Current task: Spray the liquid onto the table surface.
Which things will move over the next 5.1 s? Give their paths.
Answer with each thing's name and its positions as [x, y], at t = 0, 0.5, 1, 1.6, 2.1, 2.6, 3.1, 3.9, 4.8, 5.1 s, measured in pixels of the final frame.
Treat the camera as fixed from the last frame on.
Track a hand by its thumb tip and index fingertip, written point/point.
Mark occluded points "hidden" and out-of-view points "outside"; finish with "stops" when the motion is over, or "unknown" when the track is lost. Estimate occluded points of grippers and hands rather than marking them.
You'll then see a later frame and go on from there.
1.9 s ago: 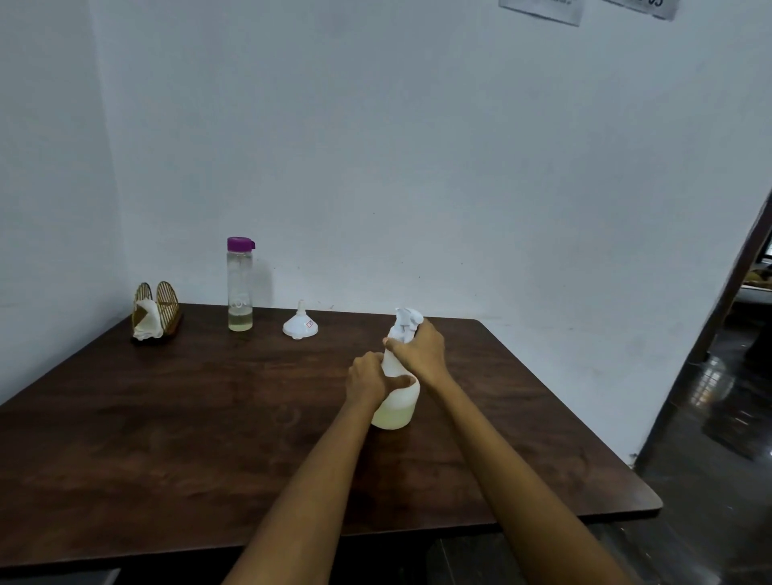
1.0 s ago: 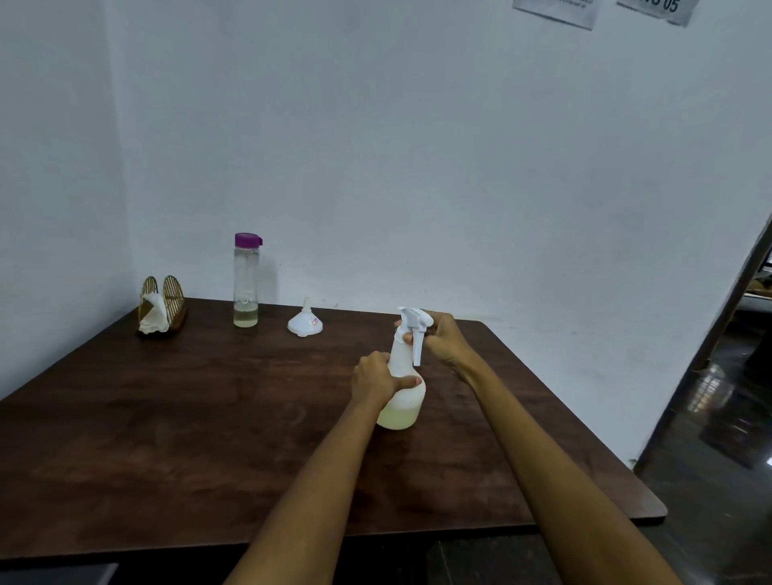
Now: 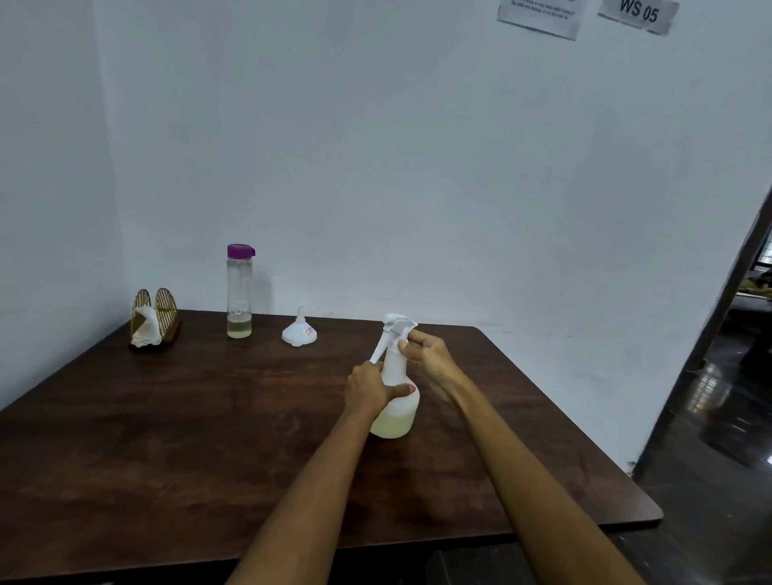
white spray bottle with yellow liquid: [394, 387] [396, 384] [394, 385] [392, 383] [395, 382] [400, 389] [392, 414] [358, 443] [464, 440] [483, 435]
left hand: [413, 383]/[382, 370] [413, 381]/[388, 373] [400, 384]/[388, 381] [387, 369]/[383, 370] [394, 377]/[388, 377] [421, 432]/[387, 378] [406, 469]/[372, 410] [152, 525]/[127, 476] [165, 481]/[162, 463] [177, 473]/[180, 454]
right hand: [396, 344]/[387, 337] [390, 343]/[391, 340] [392, 337]/[397, 356] [393, 333]/[398, 344] [394, 335]/[399, 350] [386, 346]/[400, 349] [356, 356]/[339, 343] [282, 408]/[276, 407] [392, 406]/[380, 414] [393, 418]/[387, 422]

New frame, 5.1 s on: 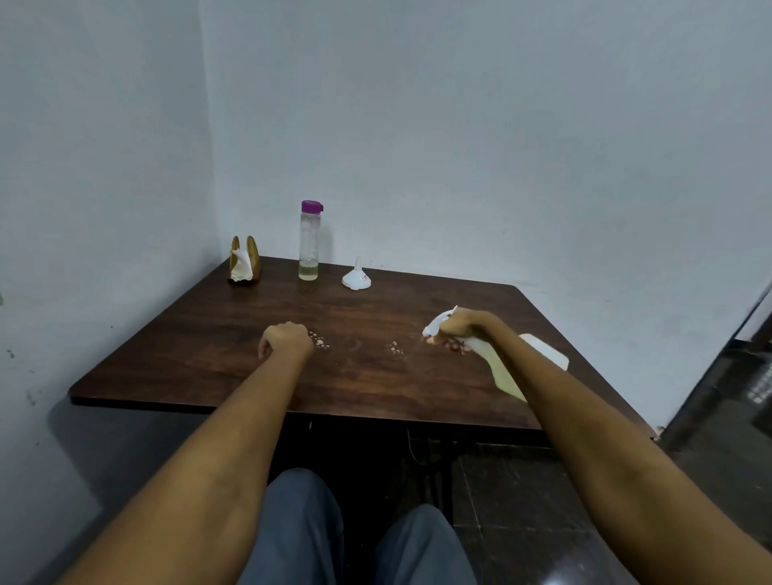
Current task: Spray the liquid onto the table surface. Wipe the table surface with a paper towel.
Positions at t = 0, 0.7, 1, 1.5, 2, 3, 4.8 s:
white spray bottle with yellow liquid: [507, 356] [422, 352] [427, 353] [430, 302] [429, 271] stops
left hand: [285, 359]/[284, 349] [277, 362]/[272, 354] [273, 359]/[268, 353] [366, 325]/[346, 314] [435, 293]/[427, 273] [423, 278]/[424, 258] [225, 318]/[206, 300]
right hand: [437, 338]/[431, 342] [367, 325]/[367, 328] [369, 331]/[368, 330] [411, 260]/[430, 255] [428, 274]/[449, 260] [418, 274]/[440, 265] [242, 231]/[241, 230]

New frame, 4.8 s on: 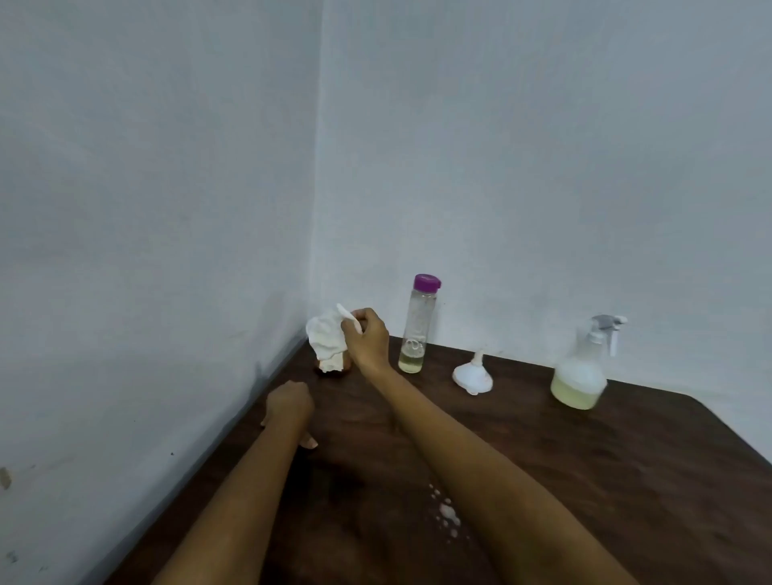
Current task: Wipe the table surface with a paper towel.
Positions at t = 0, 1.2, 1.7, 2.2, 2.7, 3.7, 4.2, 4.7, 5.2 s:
white paper towel: [330, 330] outside [456, 503] [580, 530] [521, 486] [592, 567] [421, 571] outside outside
left hand: [313, 437]/[291, 402] [366, 540]/[364, 517] [350, 483]/[313, 465] [352, 471]/[310, 460] [321, 460]/[290, 454] [320, 478]/[284, 452] [323, 505]/[293, 472] [364, 525]/[332, 483] [386, 552]/[352, 506]
right hand: [347, 323]/[346, 321] outside/[628, 576] [440, 523]/[417, 499] [562, 544]/[545, 539] [492, 483]/[498, 483] [561, 562]/[560, 561] outside/[400, 569] outside outside

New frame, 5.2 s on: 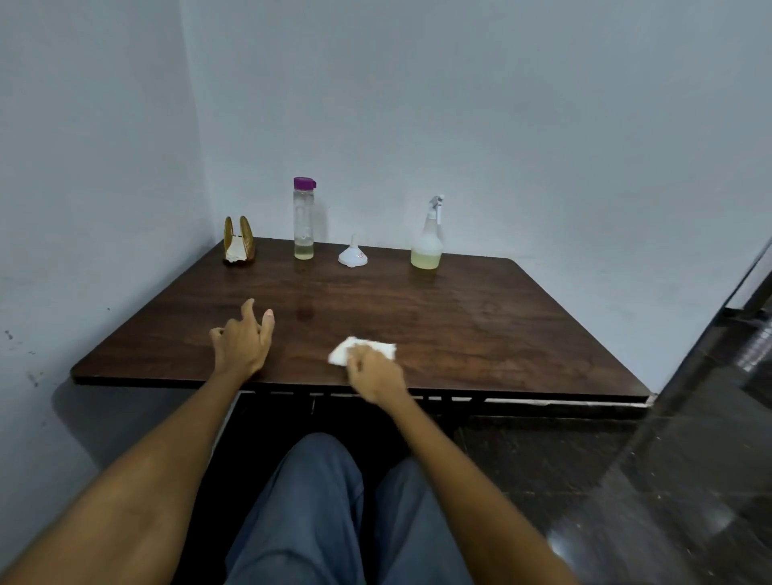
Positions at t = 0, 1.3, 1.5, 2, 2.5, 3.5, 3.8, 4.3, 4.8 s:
white paper towel: [362, 351] [291, 341] [272, 317] [461, 311] [282, 299] [351, 354] [396, 372] [567, 501] outside
left hand: [266, 312]/[247, 301] [224, 304]/[215, 300] [209, 297]/[199, 294] [265, 284]/[247, 282] [203, 286]/[175, 283] [319, 289]/[306, 283] [397, 302]/[392, 302] [575, 425]/[562, 447] [559, 563]/[558, 584]
right hand: [354, 353]/[355, 352] [273, 342]/[272, 358] [258, 317]/[266, 325] [446, 305]/[445, 308] [272, 306]/[281, 308] [328, 376]/[339, 362] [401, 383]/[386, 368] [582, 513]/[569, 503] outside

